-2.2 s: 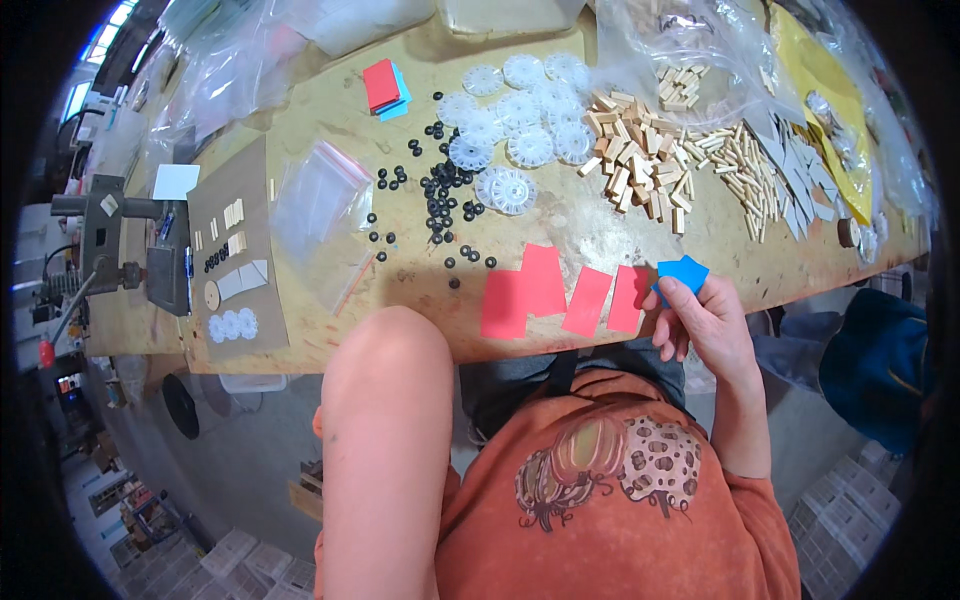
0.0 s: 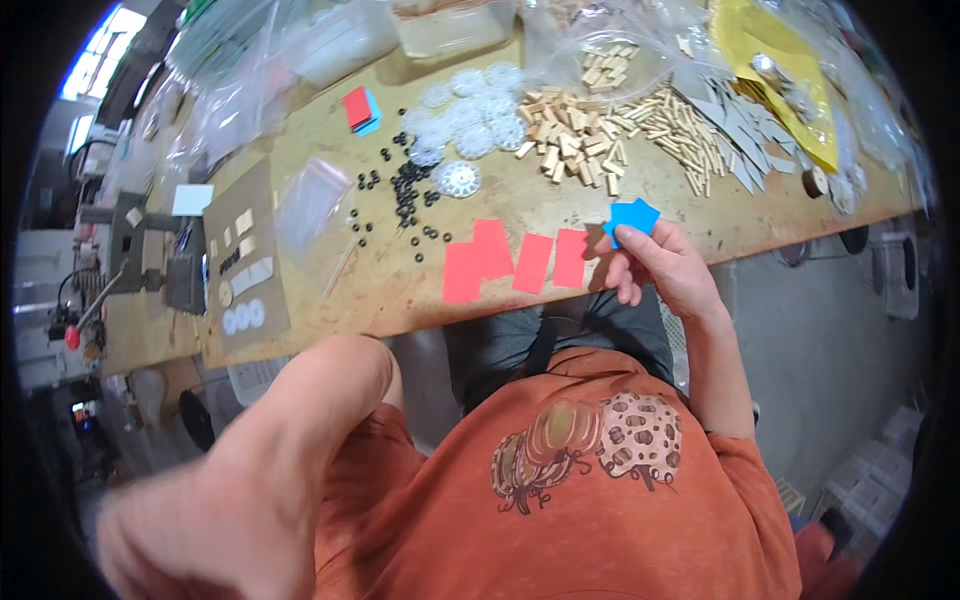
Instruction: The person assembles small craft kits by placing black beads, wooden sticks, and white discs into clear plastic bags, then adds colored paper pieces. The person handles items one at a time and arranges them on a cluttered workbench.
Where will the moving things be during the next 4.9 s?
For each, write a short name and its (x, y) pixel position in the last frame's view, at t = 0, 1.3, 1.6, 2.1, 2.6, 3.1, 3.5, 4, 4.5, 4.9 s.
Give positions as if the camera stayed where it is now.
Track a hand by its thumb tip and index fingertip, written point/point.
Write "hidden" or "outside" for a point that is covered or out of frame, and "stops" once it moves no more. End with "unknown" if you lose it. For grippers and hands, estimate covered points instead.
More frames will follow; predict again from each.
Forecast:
blue paper pieces: (630, 220) (565, 282) (528, 313) (524, 279) (496, 150) (508, 131) stops
left hand: outside (520, 321)/(501, 283) (517, 311)/(514, 310) (489, 285)/(501, 279) (401, 224)/(409, 211) (368, 144)/(374, 126) (371, 138)/(375, 123) (487, 197)/(499, 154) (476, 204)/(486, 161) (437, 230)/(441, 218)
right hand: (620, 226)/(600, 251) (556, 299)/(556, 325) (522, 329)/(521, 336) (527, 276)/(522, 289) (502, 146)/(504, 168) (516, 126)/(517, 145) (511, 129)/(515, 147) stops

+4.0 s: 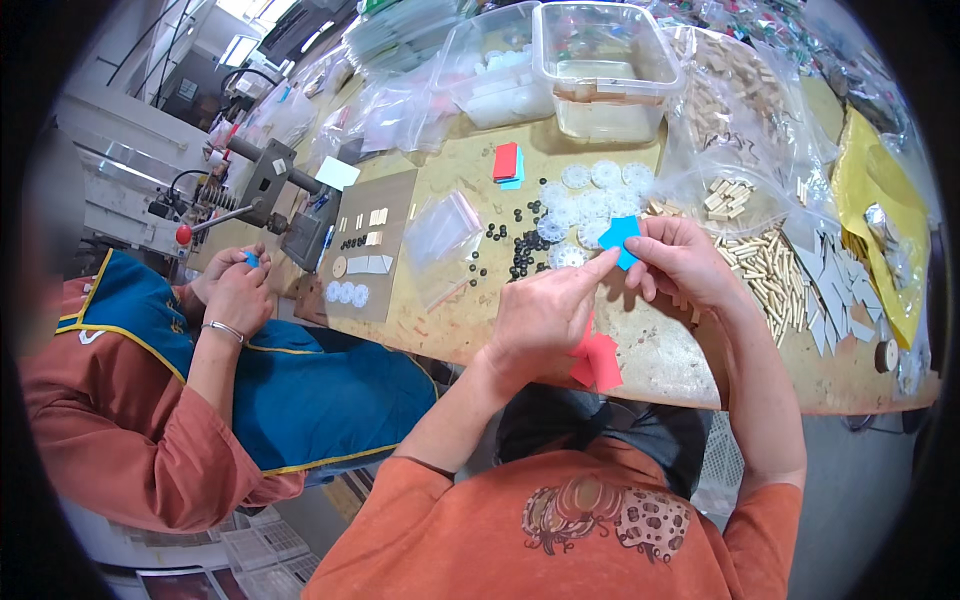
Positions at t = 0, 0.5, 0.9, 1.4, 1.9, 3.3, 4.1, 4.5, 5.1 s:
blue paper pieces: (619, 240) (618, 243) (622, 239) (636, 234) (638, 232) (602, 254) (581, 277) stops
left hand: (590, 286)/(612, 253) (578, 289)/(599, 256) (540, 297)/(547, 288) (530, 312)/(522, 318) (528, 313)/(523, 317) (519, 310)/(520, 312) (571, 286)/(568, 288) (564, 288)/(564, 294) (563, 287)/(567, 297)
right hand: (627, 237)/(626, 255) (628, 238)/(623, 255) (628, 237)/(622, 250) (646, 231)/(638, 241) (646, 230)/(639, 241) (616, 258)/(616, 272) (596, 282)/(598, 305) (601, 281)/(599, 302) (597, 281)/(596, 297)

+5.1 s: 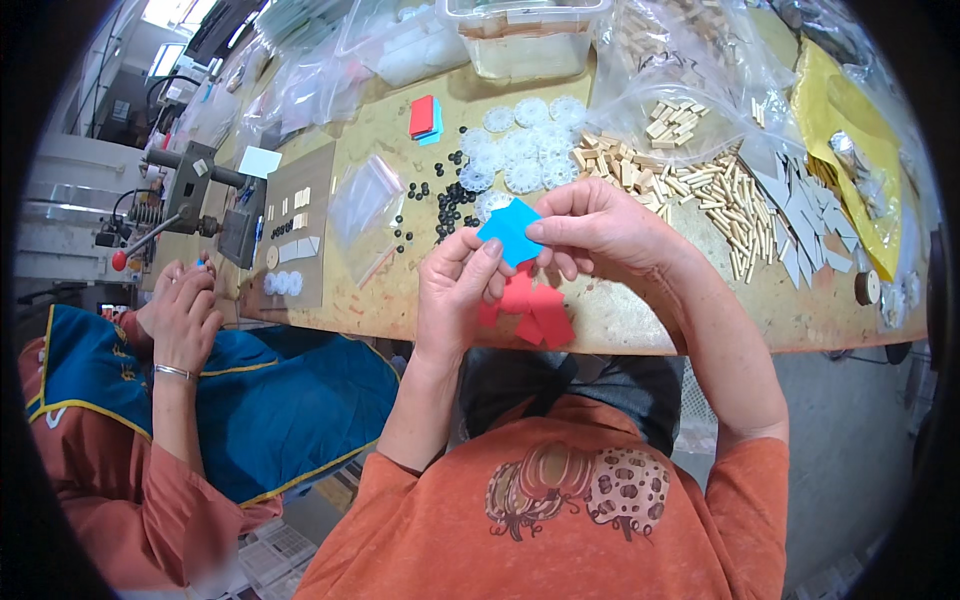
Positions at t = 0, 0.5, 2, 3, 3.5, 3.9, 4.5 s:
blue paper pieces: (511, 231) (539, 194) (551, 165) (553, 170) stops
red paper pieces: (530, 307) (530, 307) (536, 312) (504, 305) (507, 302) (501, 313) (519, 322)
left hand: (492, 241)/(499, 251) (469, 221)/(476, 216) (554, 363)/(567, 277) (532, 363)/(513, 299) (528, 354)/(538, 307) (506, 351)/(488, 293) (505, 352)/(529, 332)
right hand: (528, 229)/(530, 247) (534, 194)/(535, 214) (545, 167)/(542, 184) (547, 170)/(542, 180) (547, 172)/(542, 181) (546, 173)/(542, 181) (550, 177)/(546, 191)

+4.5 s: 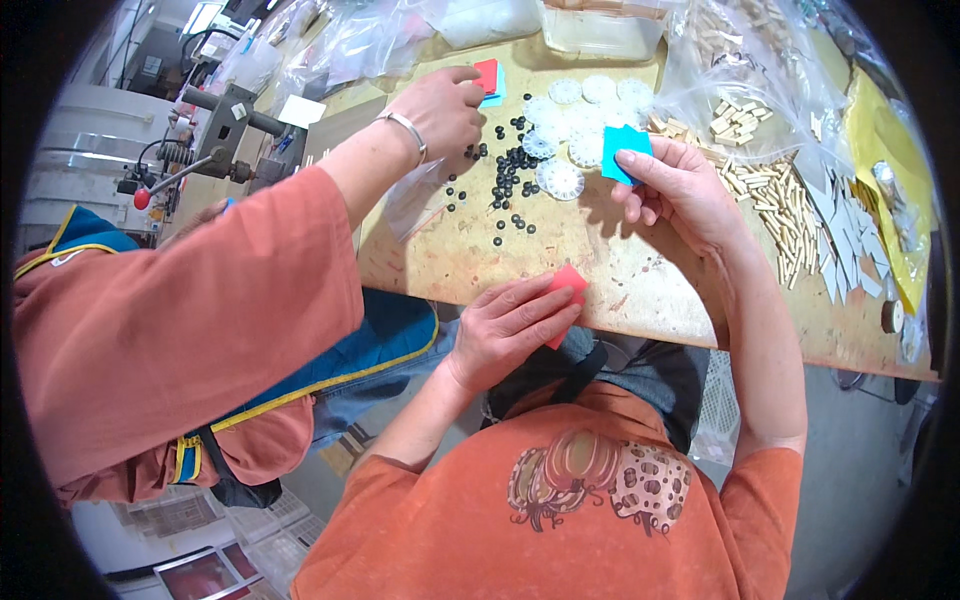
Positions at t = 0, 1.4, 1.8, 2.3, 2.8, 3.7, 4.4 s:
blue paper pieces: (626, 153) (629, 159) (613, 172) (588, 263) (591, 269) (592, 275) (579, 292)
red paper pieces: (564, 297) (450, 244) (445, 247) (441, 256) stops
left hand: (547, 327)/(575, 308) (464, 266)/(451, 234) (466, 264)/(455, 236) (570, 253)/(571, 242) (565, 260)/(572, 252) (551, 262)/(552, 252) (562, 288)/(560, 252)
right hand: (619, 153)/(614, 166) (624, 164)/(619, 170) (608, 178)/(604, 187) (589, 268)/(577, 282) (603, 261)/(584, 280) (602, 277)/(587, 287) (596, 280)/(578, 294)

